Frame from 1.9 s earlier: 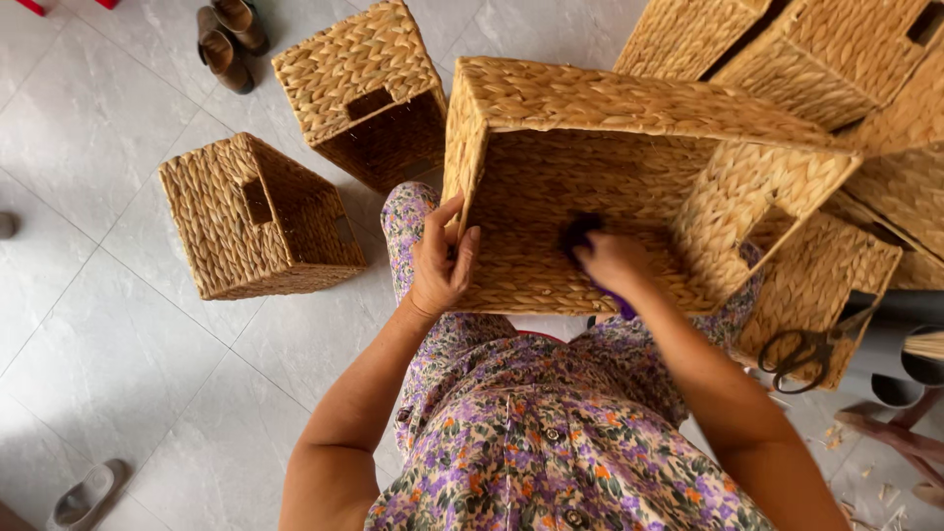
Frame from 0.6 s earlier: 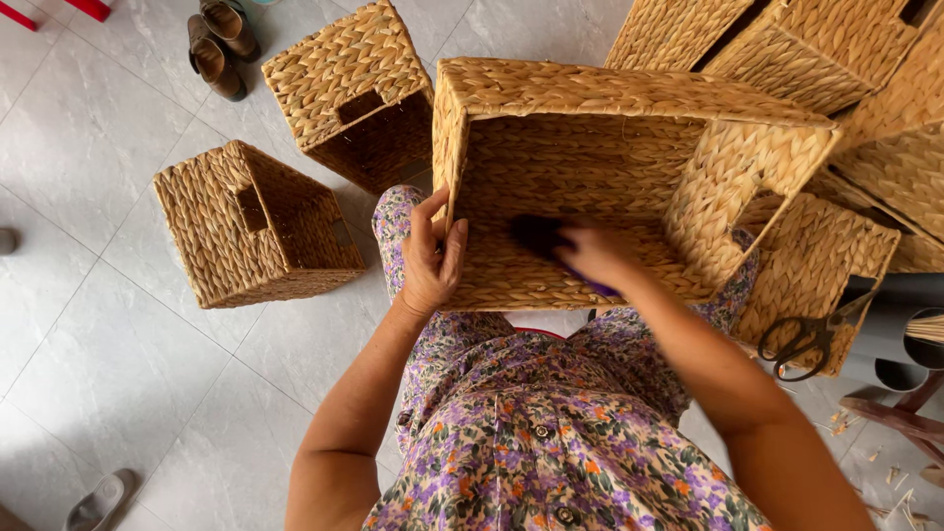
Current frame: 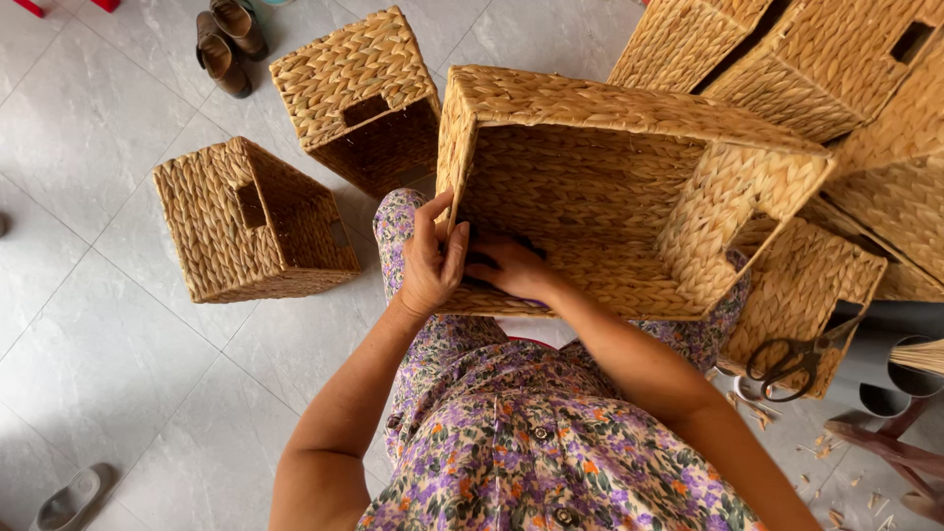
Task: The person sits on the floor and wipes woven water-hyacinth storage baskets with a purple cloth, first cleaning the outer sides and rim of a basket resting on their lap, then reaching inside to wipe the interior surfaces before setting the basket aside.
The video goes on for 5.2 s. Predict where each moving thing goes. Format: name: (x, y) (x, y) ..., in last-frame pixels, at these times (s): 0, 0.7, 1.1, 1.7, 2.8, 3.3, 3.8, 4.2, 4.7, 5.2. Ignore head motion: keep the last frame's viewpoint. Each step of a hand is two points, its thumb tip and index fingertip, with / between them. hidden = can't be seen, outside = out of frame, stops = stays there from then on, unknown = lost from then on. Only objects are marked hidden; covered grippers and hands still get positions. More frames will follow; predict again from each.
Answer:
purple cloth: (499, 258) (489, 254) (618, 260) (480, 251) (628, 258) (499, 248) (590, 245) (491, 252) (560, 239) (571, 243)
left hand: (461, 224)/(445, 190) (461, 223)/(446, 188) (462, 226)/(446, 191) (459, 220)/(443, 185) (469, 216)/(452, 179) (465, 213)/(449, 175) stops
right hand: (471, 272)/(468, 253) (471, 265)/(471, 245) (604, 260)/(612, 244) (492, 266)/(493, 244) (618, 264)/(623, 249) (471, 270)/(464, 253) (583, 257)/(588, 245) (490, 264)/(488, 244) (552, 255)/(559, 242) (575, 262)/(580, 247)

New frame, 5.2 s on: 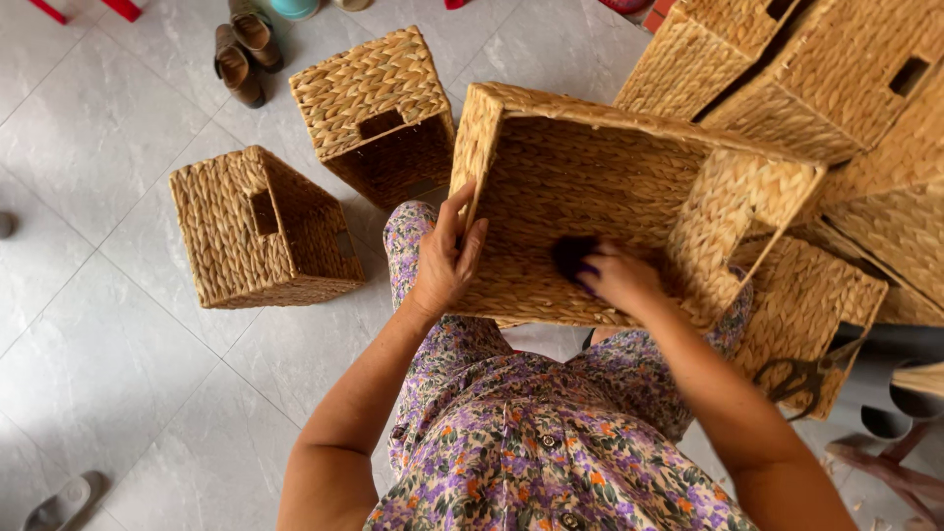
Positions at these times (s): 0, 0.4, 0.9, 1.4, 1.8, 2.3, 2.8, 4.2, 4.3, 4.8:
large woven basket: (619, 209) (604, 205) (545, 169) (558, 167) (559, 167) (575, 171) (604, 173) (603, 178) stops
purple cloth: (577, 260) (610, 268) (575, 281) (579, 278) (578, 278) (569, 281) (566, 288) (565, 277) (543, 281) (576, 274)
left hand: (480, 225)/(466, 185) (480, 199)/(483, 180) (540, 106)/(540, 96) unknown
right hand: (580, 278)/(585, 264) (610, 277)/(617, 264) (588, 270)/(591, 247) (579, 287)/(591, 271) (582, 283)/(595, 271) (562, 286)/(573, 277) (586, 279)/(590, 268) (577, 270)/(586, 262) (532, 283)/(554, 269) (581, 270)/(589, 258)

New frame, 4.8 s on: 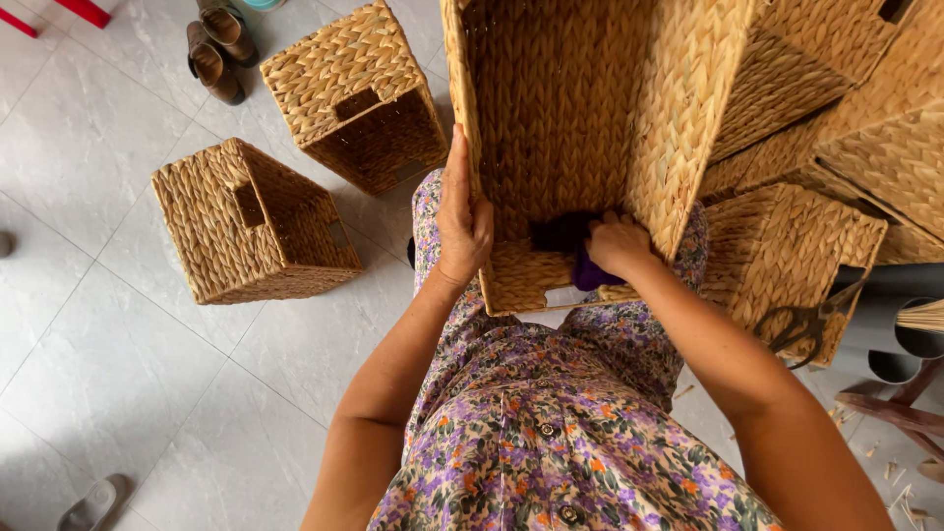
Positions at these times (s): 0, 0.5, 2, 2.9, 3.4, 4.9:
large woven basket: (590, 140) (590, 139) (582, 174) (604, 187) stops
purple cloth: (575, 246) (559, 260) (605, 217) (483, 268) (606, 240) (497, 269)
left hand: (470, 203)/(458, 133) (475, 200)/(460, 129) (489, 149)/(585, 107) (427, 172)/(443, 133) stops
right hand: (579, 242)/(587, 229) (558, 258)/(567, 247) (609, 209)/(618, 201) (479, 281)/(464, 249) (606, 245)/(626, 233) (510, 274)/(507, 251)

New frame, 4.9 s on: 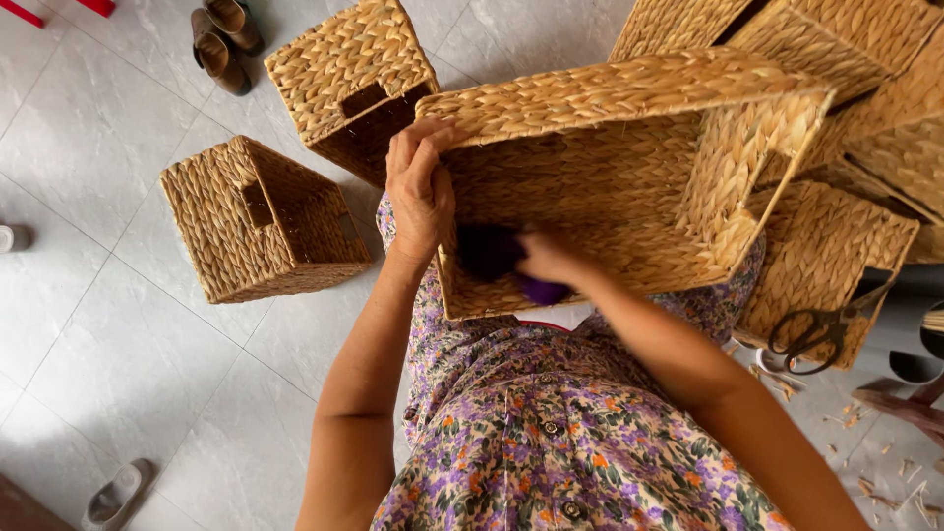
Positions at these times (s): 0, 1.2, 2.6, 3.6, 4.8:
large woven basket: (608, 184) (610, 191) (613, 191) (611, 186) (627, 183)
purple cloth: (504, 260) (623, 239) (512, 150) (567, 153) (651, 187)
left hand: (431, 170)/(456, 132) (430, 166)/(456, 130) (444, 168)/(436, 118) (443, 159)/(431, 104) (455, 174)/(449, 100)
right hand: (518, 264)/(515, 241) (627, 243)/(636, 214) (521, 164)/(505, 148) (587, 159)/(572, 136) (662, 205)/(656, 192)

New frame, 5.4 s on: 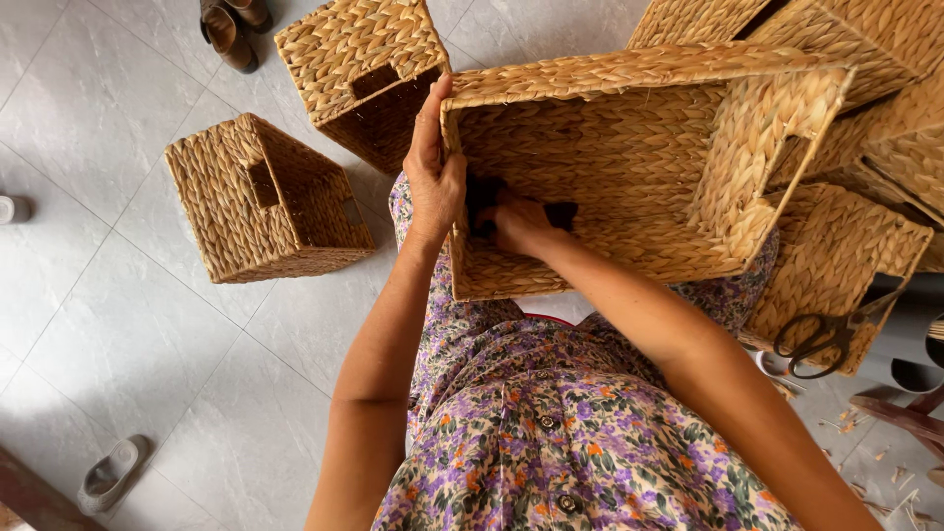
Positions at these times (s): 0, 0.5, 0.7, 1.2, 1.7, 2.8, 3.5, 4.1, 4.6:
large woven basket: (631, 170) (634, 175) (627, 175) (619, 176) (619, 172) (610, 176) (597, 175) (573, 183) (568, 172)
purple cloth: (499, 209) (648, 174) (542, 175) (602, 146) (547, 154) (512, 183) (638, 201) (800, 262) (718, 260)
left hand: (451, 160)/(443, 82) (455, 163)/(450, 82) (451, 149)/(445, 85) (446, 150)/(440, 86) (444, 151)/(439, 87) (443, 132)/(431, 83) (436, 136)/(426, 80) (428, 148)/(413, 82) (421, 176)/(406, 106)
right hand: (500, 236)/(481, 225) (659, 190)/(680, 146) (548, 201)/(555, 164) (634, 143)/(640, 108) (512, 172)/(522, 134) (517, 206)/(508, 175) (650, 209)/(661, 183) (835, 246)/(843, 236) (706, 204)/(727, 192)

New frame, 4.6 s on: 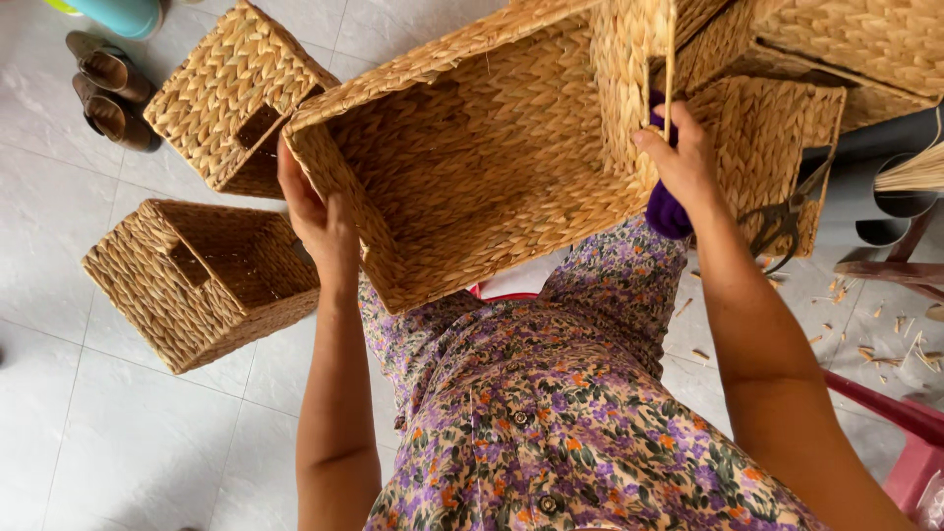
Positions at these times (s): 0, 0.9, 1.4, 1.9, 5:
large woven basket: (487, 148) (487, 119) outside outside outside
purple cloth: (667, 184) (663, 170) (757, 30) outside (464, 167)
left hand: (337, 201)/(292, 137) (341, 168)/(311, 148) (344, 148)/(336, 136) (400, 126)/(401, 115) (477, 157)/(470, 149)
right hand: (638, 133)/(656, 114) (639, 120)/(654, 104) outside outside unknown

